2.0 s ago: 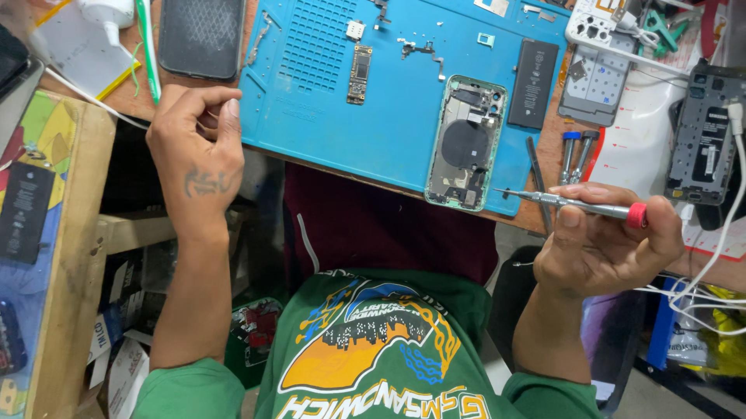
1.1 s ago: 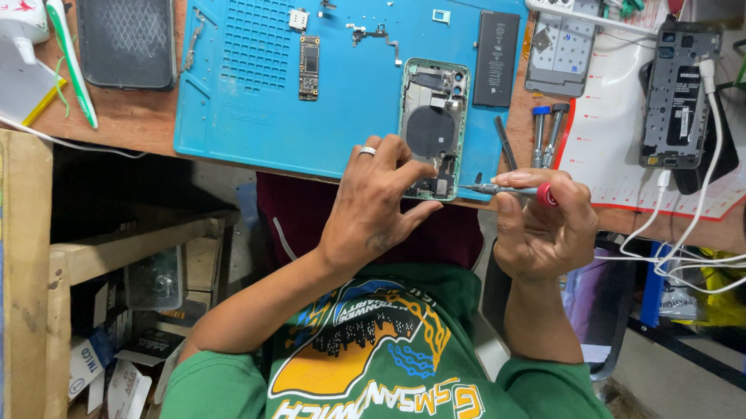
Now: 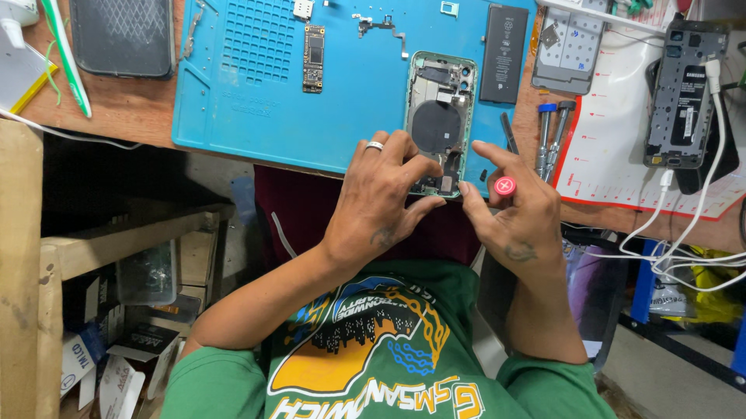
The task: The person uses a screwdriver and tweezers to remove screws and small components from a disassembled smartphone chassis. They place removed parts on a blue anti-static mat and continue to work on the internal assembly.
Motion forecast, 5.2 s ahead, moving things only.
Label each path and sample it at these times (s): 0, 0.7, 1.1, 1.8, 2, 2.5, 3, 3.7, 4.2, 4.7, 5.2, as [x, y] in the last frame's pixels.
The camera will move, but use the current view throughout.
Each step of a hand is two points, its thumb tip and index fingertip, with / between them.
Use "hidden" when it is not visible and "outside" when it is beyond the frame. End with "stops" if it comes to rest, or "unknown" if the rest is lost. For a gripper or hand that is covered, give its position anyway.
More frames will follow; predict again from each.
red-capped precision screwdriver: [504, 193] [510, 189] [553, 205] [553, 134] [554, 135] [529, 151] stops
black-capped precision screwdriver: [557, 140] [557, 140] [557, 140] hidden hidden hidden [563, 121] [525, 208] [507, 198] [507, 201] [504, 205]
blue-capped precision screwdriver: [543, 140] [543, 140] [543, 140] [543, 140] [543, 140] [558, 123] [549, 144] stops
right hand: [464, 187]/[481, 144] [471, 185]/[485, 144] [551, 199]/[531, 187] [535, 136]/[566, 102] [535, 135]/[564, 100] [542, 129]/[553, 116] [560, 130]/[579, 104] [510, 210]/[585, 176] [496, 197]/[547, 169] [491, 201]/[542, 172] [484, 205]/[527, 176]

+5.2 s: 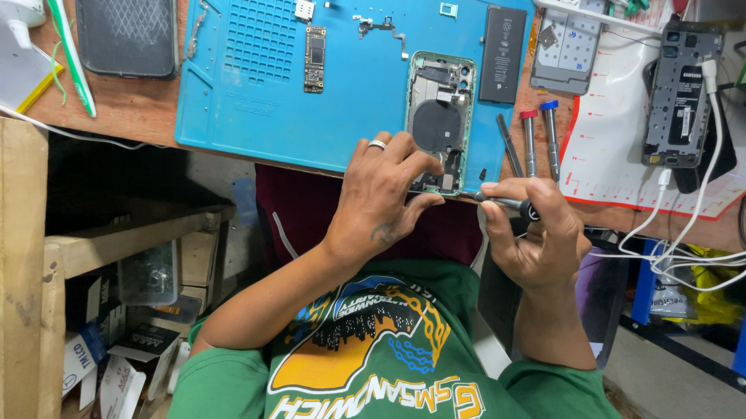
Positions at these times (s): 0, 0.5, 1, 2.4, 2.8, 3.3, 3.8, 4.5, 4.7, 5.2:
black-capped precision screwdriver: [506, 203] [508, 198] [499, 199] [490, 203] [492, 204] [493, 204] [492, 202] [491, 204] [494, 201] [503, 201]
right hand: [485, 203]/[529, 174] [483, 193]/[536, 179] [475, 199]/[520, 176] [481, 203]/[510, 179] [483, 202]/[519, 180] [477, 200]/[514, 190] [486, 201]/[511, 188] [481, 203]/[513, 194] [482, 206]/[523, 189] [497, 196]/[526, 176]

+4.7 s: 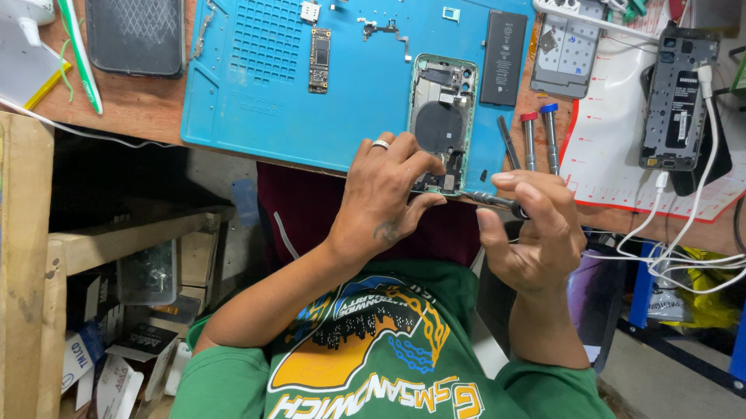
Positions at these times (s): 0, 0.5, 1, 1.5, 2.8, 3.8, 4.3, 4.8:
black-capped precision screwdriver: [495, 201] [504, 202] [536, 186] [536, 169] [530, 170] [551, 173] stops
left hand: [443, 200]/[438, 171] [443, 201]/[438, 170] [451, 203]/[442, 175] [453, 199]/[444, 178] [442, 186]/[436, 181] [208, 131]/[197, 128] [205, 128]/[192, 111] [196, 128]/[197, 114]
right hand: [484, 207]/[525, 189] [498, 197]/[528, 177] [542, 188]/[613, 164] [544, 174]/[608, 138] [538, 173]/[602, 140] [558, 179]/[634, 151] stops

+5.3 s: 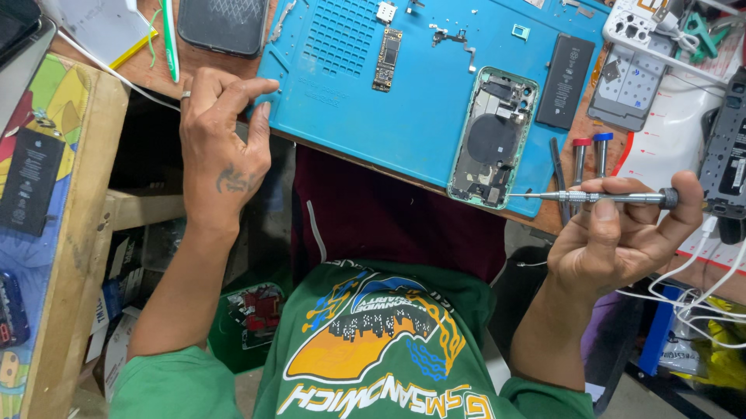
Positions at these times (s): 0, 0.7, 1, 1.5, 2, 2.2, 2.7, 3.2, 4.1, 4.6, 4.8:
black-capped precision screwdriver: [597, 198] [596, 197] [596, 197] [597, 198] [596, 198] [597, 199] [595, 199] [595, 201] [616, 219] [596, 214] [570, 205]
left hand: [267, 108]/[272, 85] [267, 104]/[273, 78] [264, 109]/[266, 84] [261, 113]/[270, 95] [258, 106]/[279, 91] [253, 103]/[272, 98] [254, 101]/[276, 94] [253, 102]/[276, 94] [428, 198]/[423, 188] [493, 228]/[496, 189] [495, 221]/[496, 183]
right hand: [605, 201]/[683, 186] [605, 201]/[681, 188] [603, 203]/[681, 187] [606, 203]/[682, 187] [604, 202]/[679, 188] [605, 203]/[681, 186] [604, 202]/[685, 185] [605, 202]/[687, 184] [635, 222]/[693, 193] [596, 211]/[610, 185] [563, 204]/[577, 181]

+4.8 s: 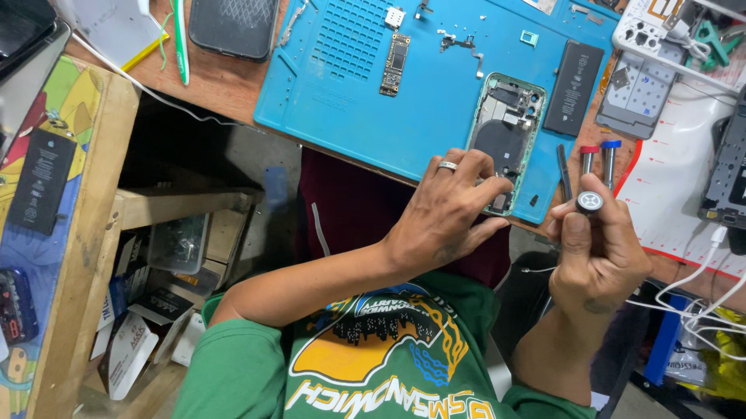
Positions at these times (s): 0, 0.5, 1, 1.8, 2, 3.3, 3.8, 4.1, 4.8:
black-capped precision screwdriver: [579, 211] [565, 203] [558, 204] [551, 209] stops
small black phone speaker module: [500, 200] [500, 200] [500, 200] [500, 200] [500, 200] [505, 201] [511, 197] [512, 195] [507, 169]
left hand: [503, 226]/[505, 187] [505, 225]/[507, 190] [502, 225]/[507, 187] [499, 222]/[506, 187] [499, 222]/[506, 187] [499, 221]/[510, 188] [505, 200]/[509, 192] [507, 200]/[512, 187] [495, 170]/[505, 154]
right hand: [573, 210]/[587, 187] [554, 204]/[568, 175] [539, 200]/[555, 170] [518, 205]/[542, 169] stops

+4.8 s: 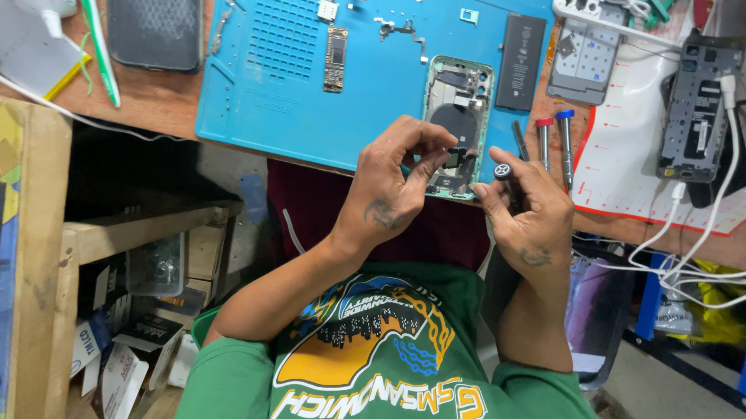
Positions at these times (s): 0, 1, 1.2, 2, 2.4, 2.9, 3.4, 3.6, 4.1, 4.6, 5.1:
small black phone speaker module: [455, 152] [202, 96] stops
left hand: [444, 155]/[450, 139] [184, 87]/[177, 92] [192, 89]/[184, 95] [366, 158]/[363, 148] [457, 160]/[470, 146] [477, 163]/[471, 158] [474, 162]/[466, 160] [472, 161]/[466, 159] [430, 190]/[430, 173] [428, 201]/[425, 180] [429, 200]/[424, 174]
right hand: [477, 188]/[495, 151] [475, 188]/[496, 150] [475, 186]/[495, 150] [490, 176]/[501, 148] [488, 184]/[500, 150] [488, 181]/[499, 151] [475, 194]/[495, 153] [474, 193]/[494, 152] [477, 188]/[491, 156] stops

